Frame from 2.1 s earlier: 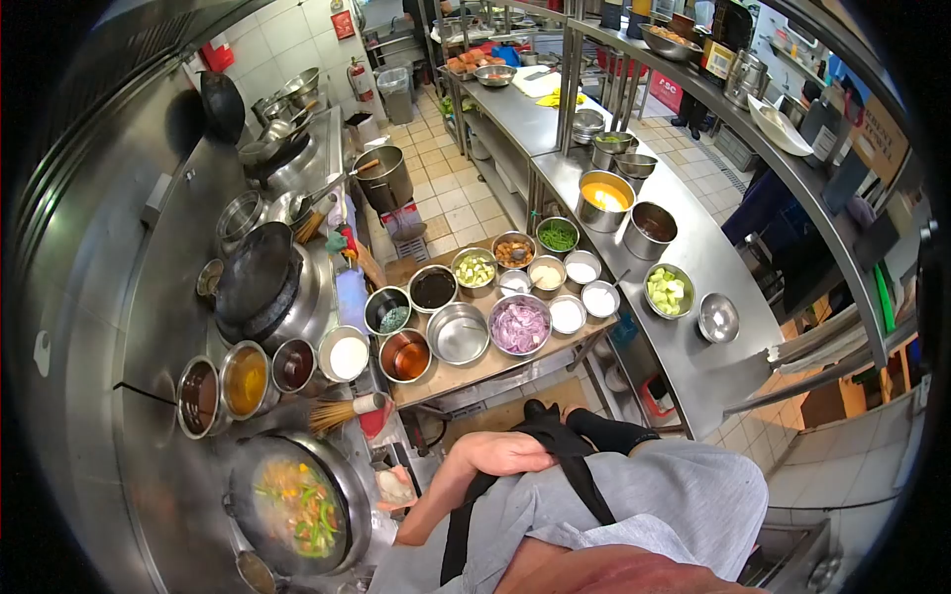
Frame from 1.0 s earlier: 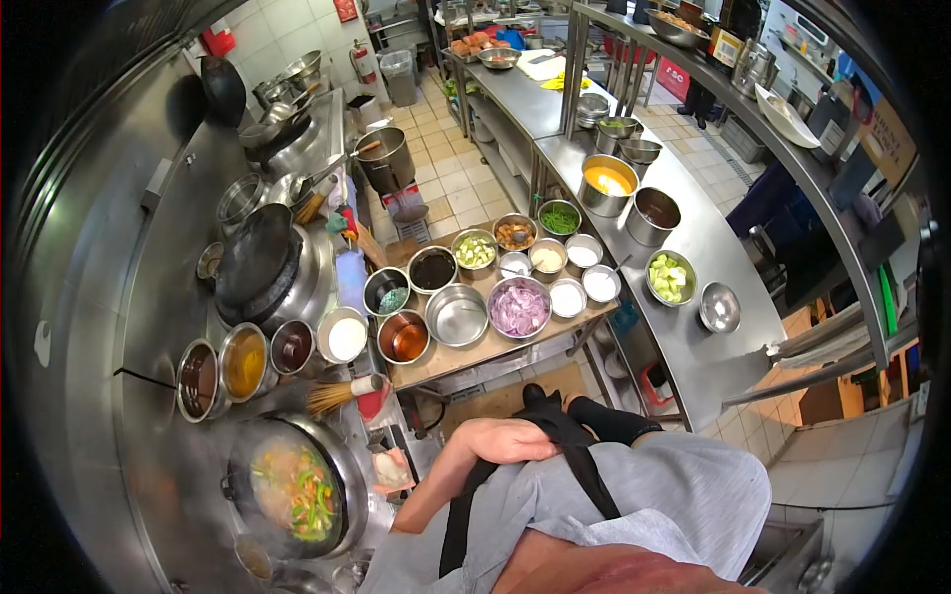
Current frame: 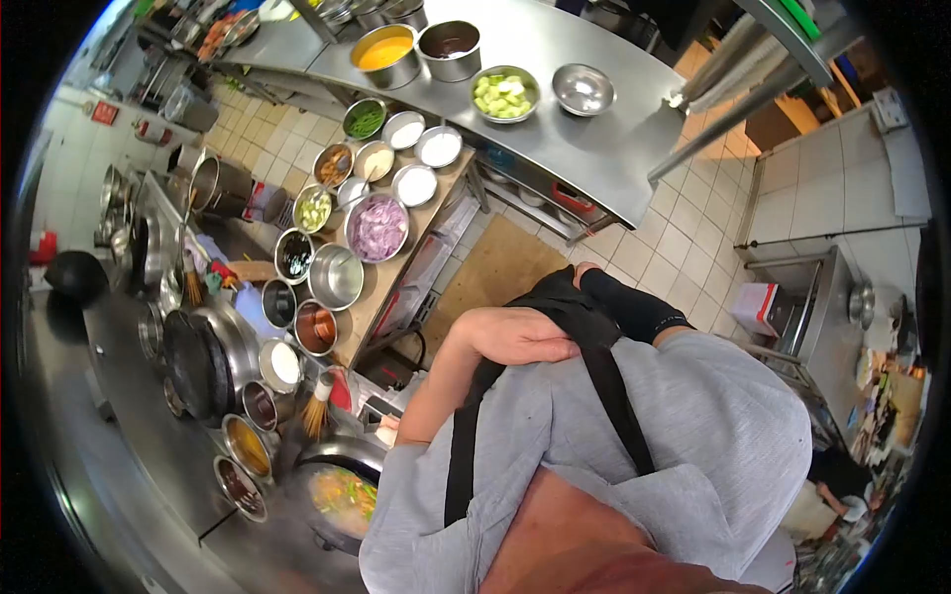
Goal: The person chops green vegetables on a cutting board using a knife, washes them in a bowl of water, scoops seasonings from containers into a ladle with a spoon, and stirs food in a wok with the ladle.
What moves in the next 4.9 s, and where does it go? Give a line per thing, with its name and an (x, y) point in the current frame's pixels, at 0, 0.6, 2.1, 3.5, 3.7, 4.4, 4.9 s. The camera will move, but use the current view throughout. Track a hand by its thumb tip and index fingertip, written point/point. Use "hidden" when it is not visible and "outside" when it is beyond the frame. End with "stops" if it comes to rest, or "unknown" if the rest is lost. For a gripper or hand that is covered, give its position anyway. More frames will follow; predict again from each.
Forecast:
left hand: (568, 357)/(564, 360) (788, 316)/(776, 322) (876, 306)/(857, 346) (846, 190)/(835, 227) (850, 238)/(841, 272) (833, 353)/(813, 358) (852, 289)/(828, 293)
right hand: (575, 283)/(578, 279) (671, 292)/(670, 297) (728, 359)/(719, 364) (791, 263)/(785, 246) (780, 287)/(772, 272) (880, 328)/(888, 332) (870, 220)/(881, 212)

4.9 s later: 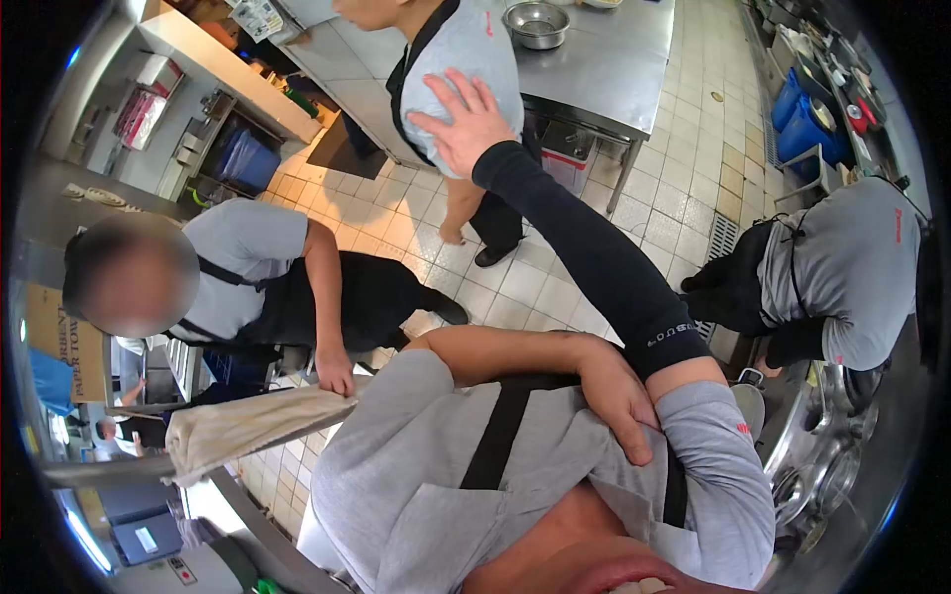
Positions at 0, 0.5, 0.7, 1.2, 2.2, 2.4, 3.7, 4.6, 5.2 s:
left hand: (636, 467)/(632, 465) (575, 407)/(592, 406) (647, 320)/(647, 334) (780, 154)/(767, 184) (768, 19)/(777, 36) outside/(771, 9) outside outside outside
right hand: (445, 141)/(420, 117) (441, 166)/(442, 167) (489, 144)/(509, 160) (632, 6)/(644, 43) (744, 165)/(745, 174) (751, 111)/(755, 118) (760, 31)/(761, 34) outside outside

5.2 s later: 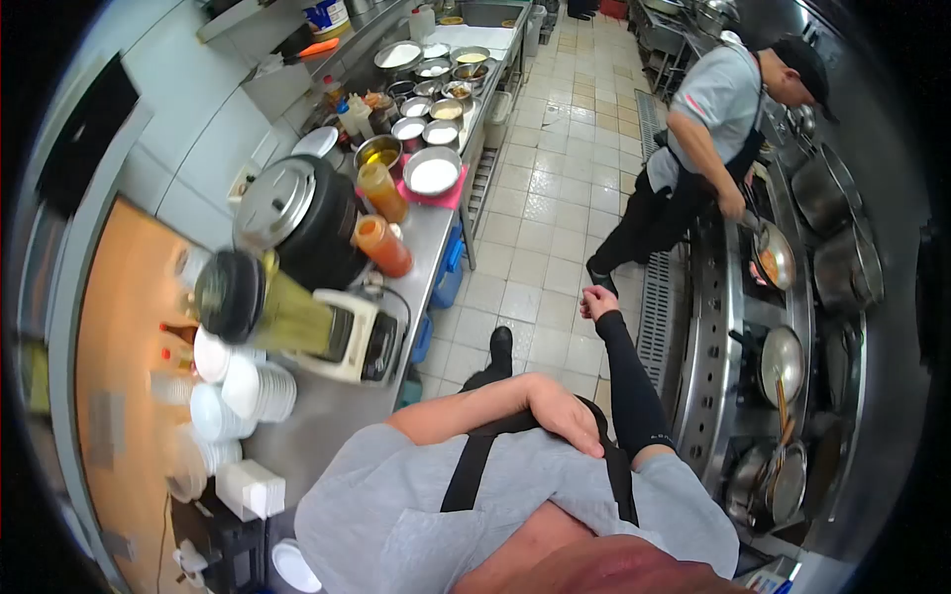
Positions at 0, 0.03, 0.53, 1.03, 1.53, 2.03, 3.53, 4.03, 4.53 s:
left hand: (599, 457)/(579, 464) (598, 430)/(579, 441) (588, 140)/(574, 164) (598, 35)/(593, 54) outside/(598, 11) outside outside outside outside
right hand: (585, 294)/(582, 297) (581, 284)/(579, 288) (584, 305)/(586, 315) (582, 116)/(582, 120) (607, 130)/(607, 135) (617, 90)/(618, 94) outside (579, 1)/(581, 2) outside

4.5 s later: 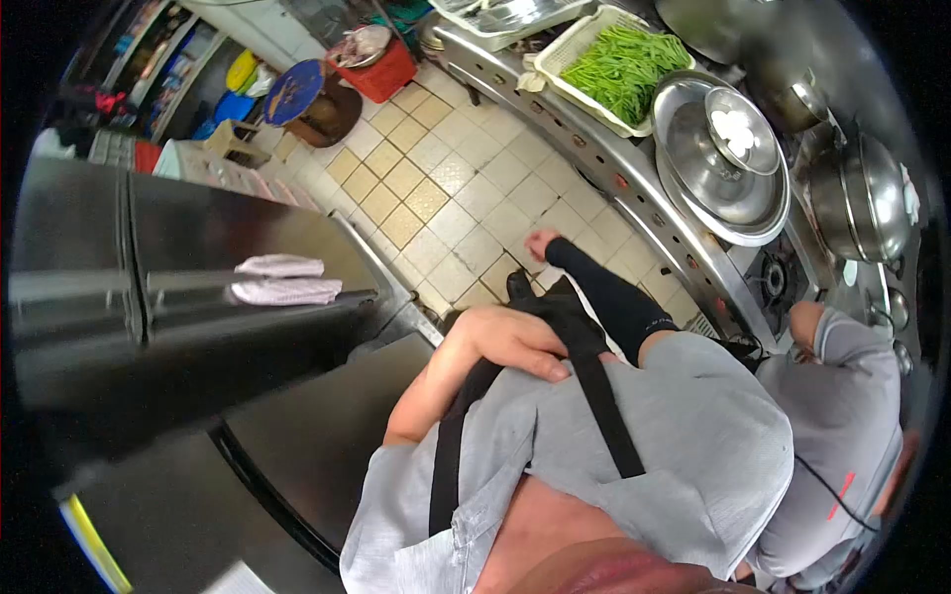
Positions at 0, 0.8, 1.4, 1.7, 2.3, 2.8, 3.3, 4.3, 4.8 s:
bunch of leafy green vegetables: hidden hidden (635, 42) (637, 37) (660, 5) outside (677, 17) outside (645, 11)
left hand: (560, 380)/(558, 370) (492, 30)/(489, 58) outside/(547, 3) outside outside outside outside outside/(559, 11) outside/(620, 20)
right hand: (523, 242)/(526, 248) (657, 25)/(656, 25) (629, 44)/(637, 39) (634, 36)/(634, 27) (648, 1)/(646, 3) outside (662, 8)/(677, 14) outside (639, 0)/(640, 5)

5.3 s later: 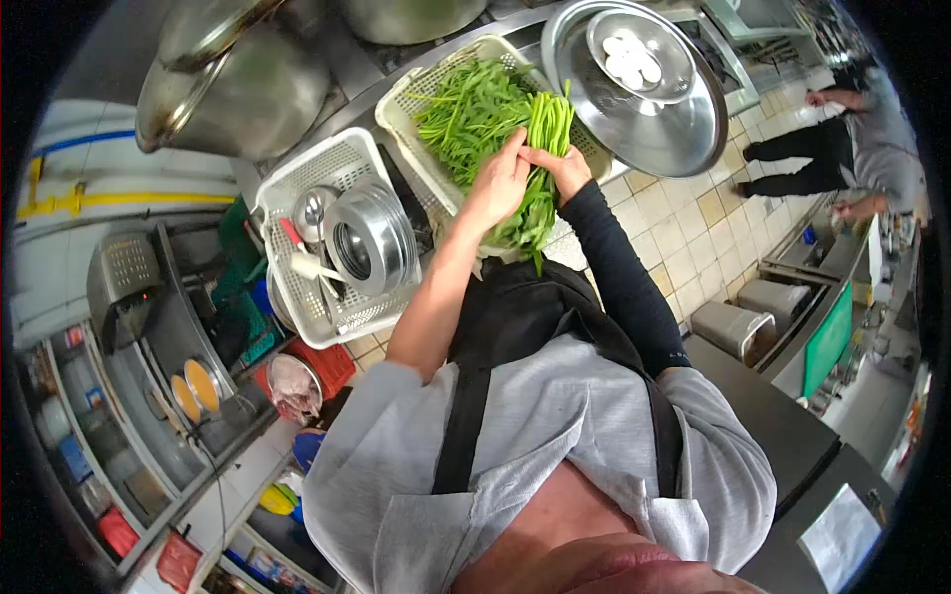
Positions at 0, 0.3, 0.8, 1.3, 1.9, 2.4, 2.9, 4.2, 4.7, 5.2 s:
bunch of leafy green vegetables: (541, 166) (659, 174) (812, 260) (833, 281) (860, 303) (865, 301) (869, 300) (852, 331) stops
black-handled kitchen knife: hidden hidden hidden hidden hidden (846, 392) (843, 391) (839, 353) (843, 335) (841, 334)
left hand: (528, 154)/(520, 124) (654, 210)/(644, 131) (806, 269)/(808, 261) (833, 292)/(832, 295) (858, 308)/(857, 307) (865, 302)/(862, 303) (870, 300)/(866, 302) (851, 326)/(853, 339) stops
right hand: (527, 152)/(525, 140) (643, 165)/(637, 149) (816, 250)/(813, 243) (838, 277)/(834, 271) (842, 349)/(839, 345) (847, 390)/(842, 396) (844, 397)/(838, 402) (847, 328)/(844, 331) (851, 320)/(848, 321) (851, 320)/(848, 319)

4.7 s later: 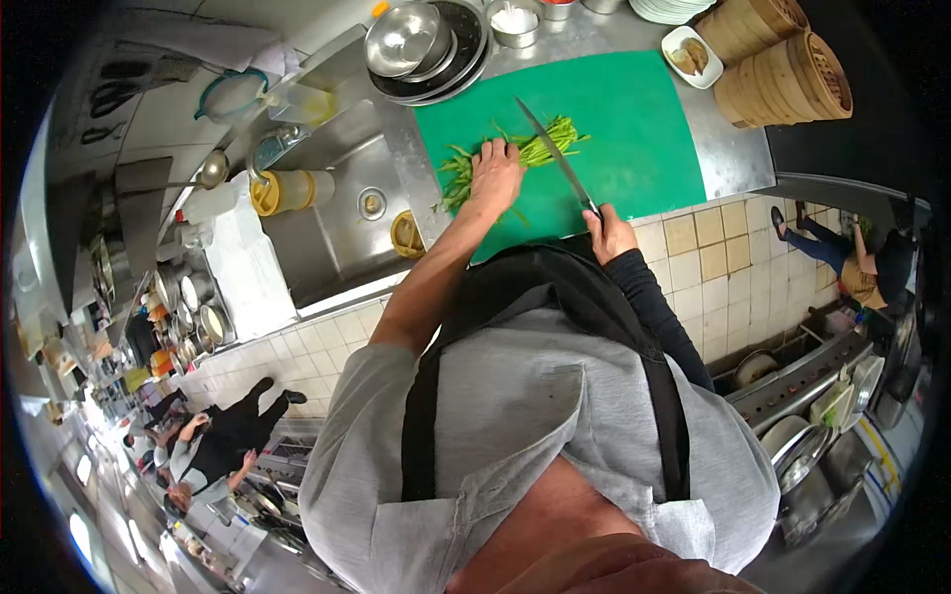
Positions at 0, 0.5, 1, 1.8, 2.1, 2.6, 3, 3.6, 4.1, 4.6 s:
bunch of leafy green vegetables: (508, 157) (506, 159) (485, 169) (477, 180) (479, 188) (489, 194) (491, 193) (516, 165) (526, 176) (456, 246)
black-handled kitchen knife: (559, 157) (554, 159) (536, 136) outside outside outside outside outside outside hidden
cut green stem ends: hidden hidden (557, 128) (557, 128) (557, 128) (559, 137) (547, 136) (692, 202) (680, 204) hidden
left hand: (523, 171)/(512, 150) (515, 167)/(513, 148) (512, 172)/(514, 153) (519, 183)/(508, 153) (503, 183)/(502, 164) (494, 180)/(481, 165) (500, 172)/(492, 157) (535, 143)/(499, 130) (532, 157)/(523, 141) (443, 221)/(444, 218)
right hand: (588, 216)/(600, 218) (584, 214)/(597, 219) (559, 184)/(573, 188) outside outside (567, 160)/(542, 126) (559, 141)/(544, 122) (694, 207)/(692, 202) (680, 203)/(674, 206) (644, 219)/(650, 217)

